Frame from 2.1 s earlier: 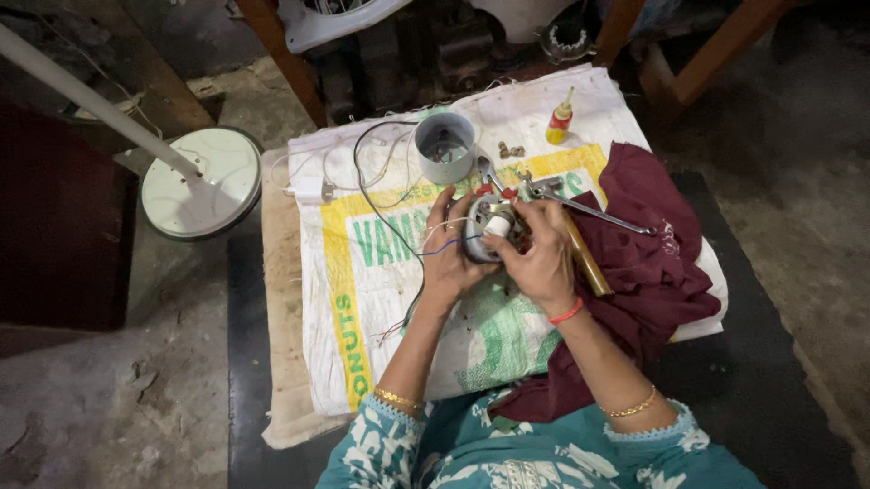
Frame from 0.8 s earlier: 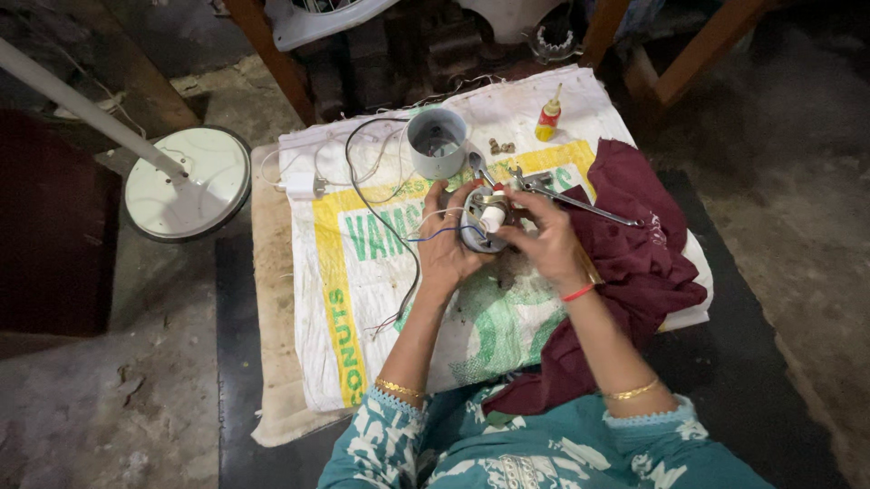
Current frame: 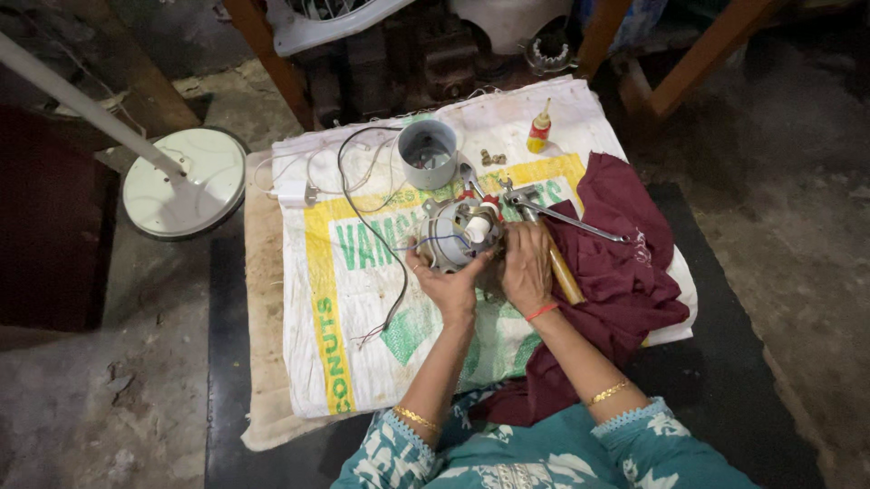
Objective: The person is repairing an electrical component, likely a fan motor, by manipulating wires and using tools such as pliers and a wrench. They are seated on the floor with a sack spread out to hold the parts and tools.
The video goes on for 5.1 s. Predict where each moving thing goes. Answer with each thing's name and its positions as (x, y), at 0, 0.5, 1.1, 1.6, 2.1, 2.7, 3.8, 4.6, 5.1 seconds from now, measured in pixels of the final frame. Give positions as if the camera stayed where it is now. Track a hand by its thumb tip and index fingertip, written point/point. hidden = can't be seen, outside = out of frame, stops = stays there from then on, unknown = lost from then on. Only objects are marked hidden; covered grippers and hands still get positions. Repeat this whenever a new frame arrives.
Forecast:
grey fan motor with wires: (458, 234) (443, 220) (442, 236) (439, 229) (452, 227) (466, 222) stops
red-handled pliers: (485, 201) (485, 201) (485, 201) (492, 215) (507, 233) (503, 261) stops
left hand: (486, 250)/(414, 236) (422, 229)/(421, 161) (419, 243)/(428, 187) (416, 230)/(419, 181) (436, 224)/(426, 190) (453, 227)/(439, 186) (475, 258)/(440, 194) stops
right hand: (507, 250)/(507, 224) (502, 242)/(508, 221) (506, 245)/(508, 226) (482, 263)/(493, 236) (510, 272)/(523, 264) (485, 249)/(501, 177) (481, 250)/(494, 220) (478, 251)/(484, 230) (478, 248)/(481, 231)

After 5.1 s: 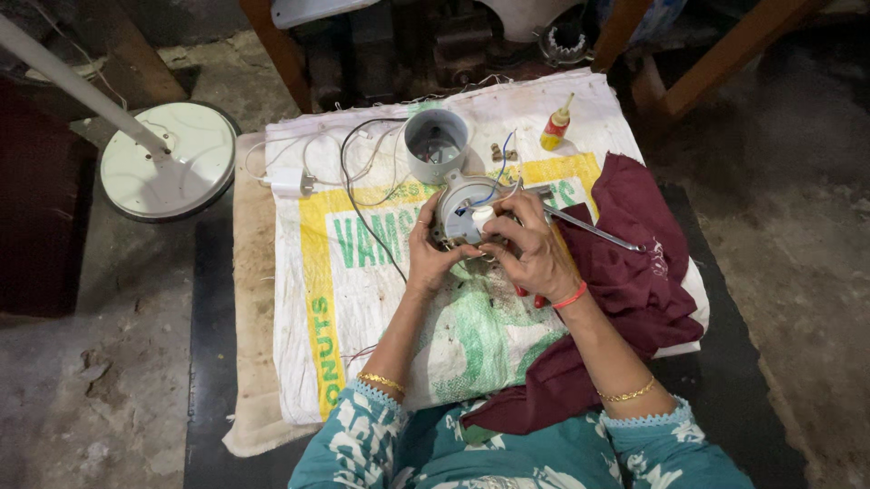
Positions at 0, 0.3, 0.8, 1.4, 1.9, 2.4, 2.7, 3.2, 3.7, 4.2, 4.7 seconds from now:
long steel socket wrench: (586, 227) (586, 227) (586, 227) (586, 227) (586, 227) (586, 227) (586, 227) (586, 227) (586, 227) (582, 225) (586, 204)
left hand: (481, 253)/(444, 191) (481, 253)/(444, 192) (485, 256)/(440, 198) (493, 252)/(437, 180) (490, 247)/(458, 199) (484, 238)/(465, 202) (484, 241)/(468, 197) (474, 235)/(465, 195) (482, 234)/(450, 190) (475, 231)/(438, 190) (479, 225)/(439, 184)
right hand: (483, 248)/(488, 230) (505, 240)/(518, 202) (505, 218)/(505, 203) (498, 216)/(501, 208) (489, 234)/(487, 200) (487, 233)/(486, 201) (484, 237)/(485, 202) (480, 231)/(481, 203) (473, 230)/(471, 200) (548, 205)/(553, 192) (539, 210)/(542, 202)

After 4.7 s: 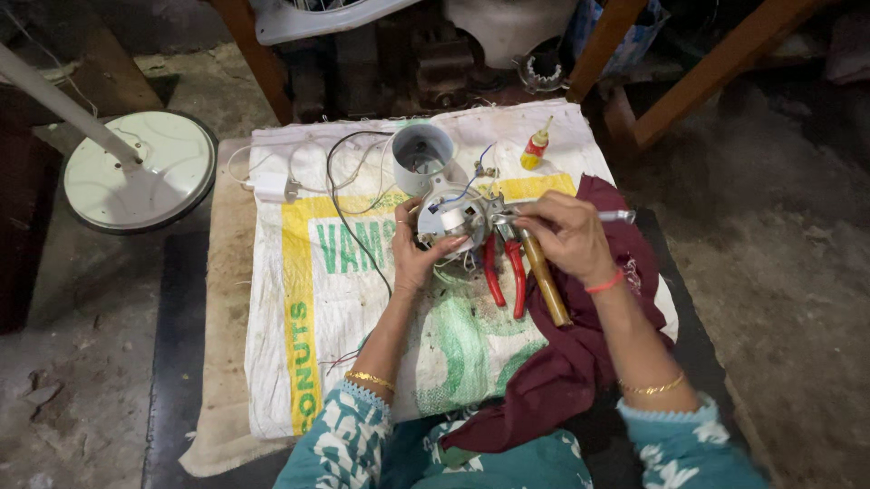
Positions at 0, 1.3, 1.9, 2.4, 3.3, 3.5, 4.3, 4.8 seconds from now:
long steel socket wrench: (568, 215) (543, 268) (571, 231) (550, 162) (526, 146) (536, 148) (525, 261) (545, 238)
right hand: (522, 223)/(525, 216) (498, 232)/(507, 238) (528, 216)/(531, 216) (500, 219)/(503, 206) (498, 214)/(497, 204) (500, 215)/(497, 206) (496, 231)/(504, 241) (518, 223)/(523, 237)

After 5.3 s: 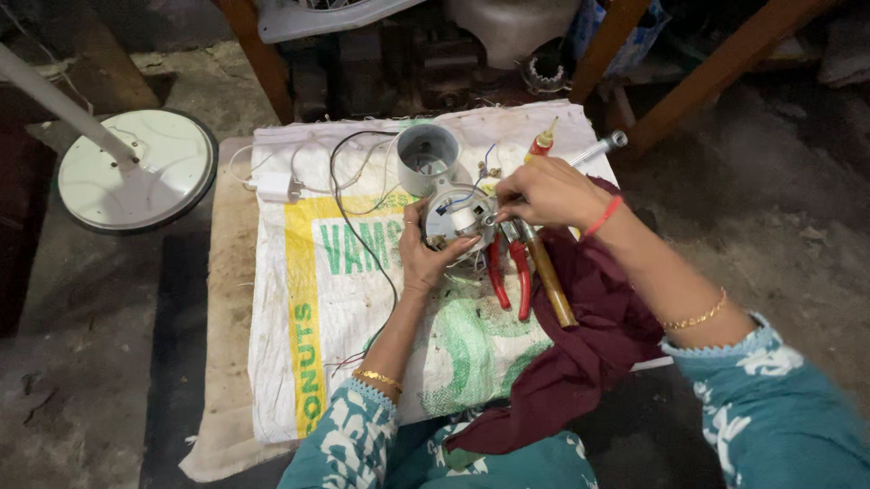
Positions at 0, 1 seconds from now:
long steel socket wrench: (563, 170) (525, 263)
right hand: (501, 219)/(505, 206) (497, 229)/(504, 241)

